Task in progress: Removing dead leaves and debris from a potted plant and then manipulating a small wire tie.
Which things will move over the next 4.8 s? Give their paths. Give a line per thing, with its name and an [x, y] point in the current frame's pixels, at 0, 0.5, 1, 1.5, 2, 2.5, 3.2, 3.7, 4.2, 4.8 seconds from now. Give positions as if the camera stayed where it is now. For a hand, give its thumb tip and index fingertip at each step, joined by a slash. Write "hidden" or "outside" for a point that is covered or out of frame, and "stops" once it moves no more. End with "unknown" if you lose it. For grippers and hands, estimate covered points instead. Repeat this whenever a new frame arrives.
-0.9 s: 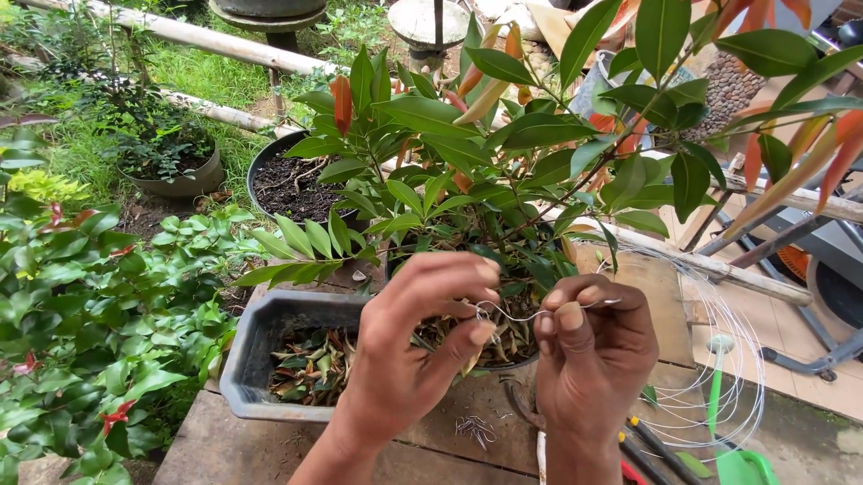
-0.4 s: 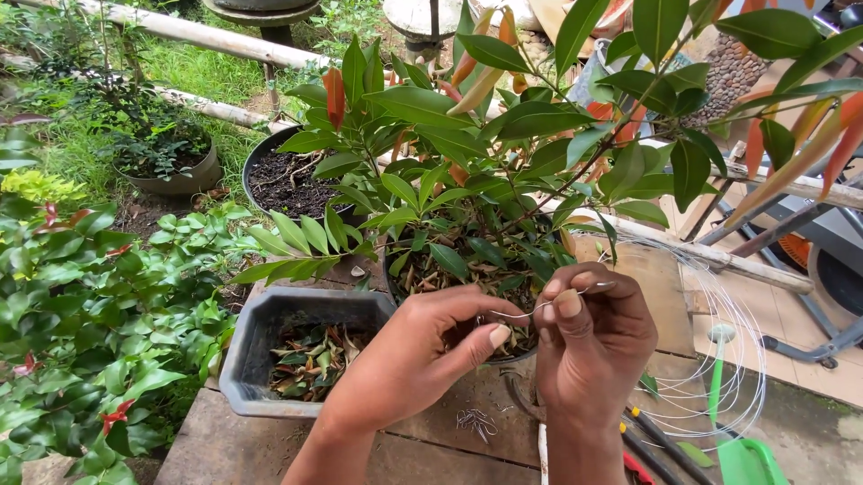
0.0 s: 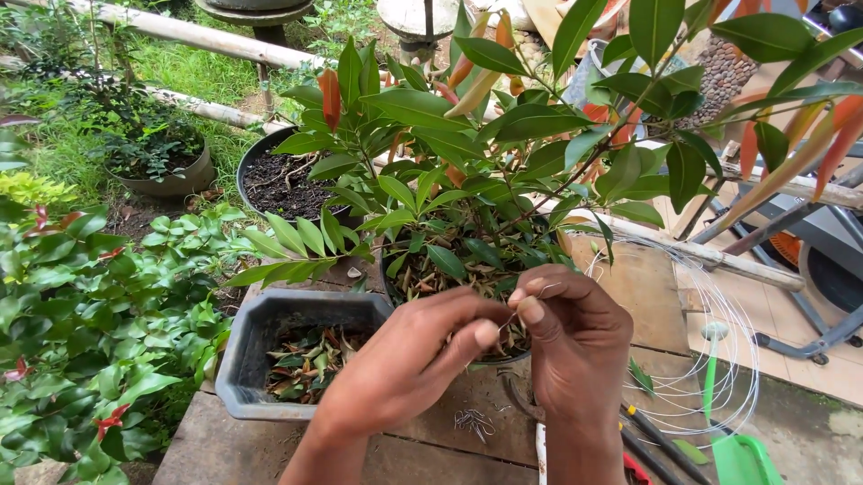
short bent silver wire: [507, 321] [504, 296] [510, 289] [511, 294] [511, 297] [521, 306] [528, 310] [511, 305] [519, 311] [518, 310]
left hand: [502, 337]/[505, 332] [505, 300]/[470, 328] [505, 294]/[495, 296] [510, 305]/[503, 306] [510, 308]/[493, 316] [517, 323]/[502, 344] [530, 322]/[508, 356] [504, 309]/[520, 337] [516, 316]/[519, 356] [511, 312]/[516, 333]
right hand: [517, 303]/[529, 293] [521, 289]/[527, 285] [540, 281]/[516, 283] [531, 289]/[525, 288] [536, 289]/[536, 281] [538, 289]/[539, 287] [547, 291]/[549, 287] [551, 303]/[539, 283] [531, 290]/[529, 305] [533, 296]/[532, 289]

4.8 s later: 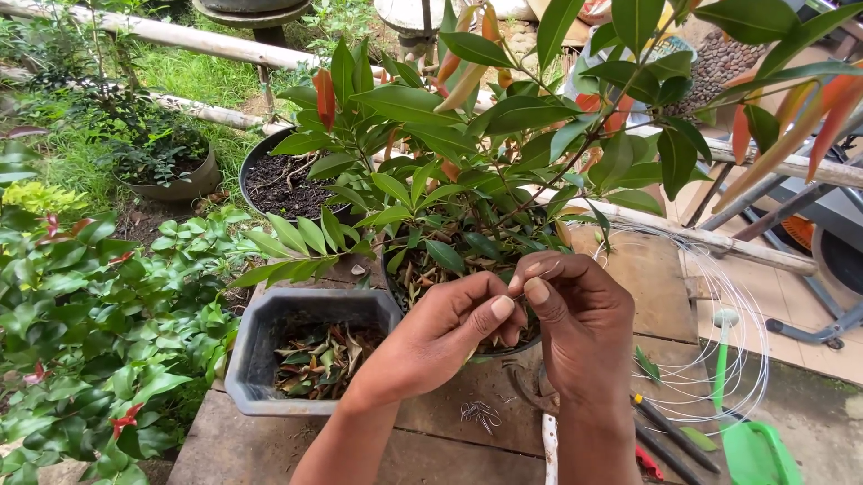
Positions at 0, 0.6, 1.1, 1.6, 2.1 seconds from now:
short bent silver wire: [515, 300] [520, 310] [515, 320] [519, 313] [510, 308]
left hand: [509, 302]/[514, 323] [515, 309]/[512, 337] [492, 307]/[521, 338] [507, 318]/[522, 344] [493, 307]/[501, 330]
right hand: [529, 286]/[529, 279] [526, 303]/[541, 295] [535, 308]/[546, 292] [538, 307]/[541, 292] [546, 307]/[539, 285]

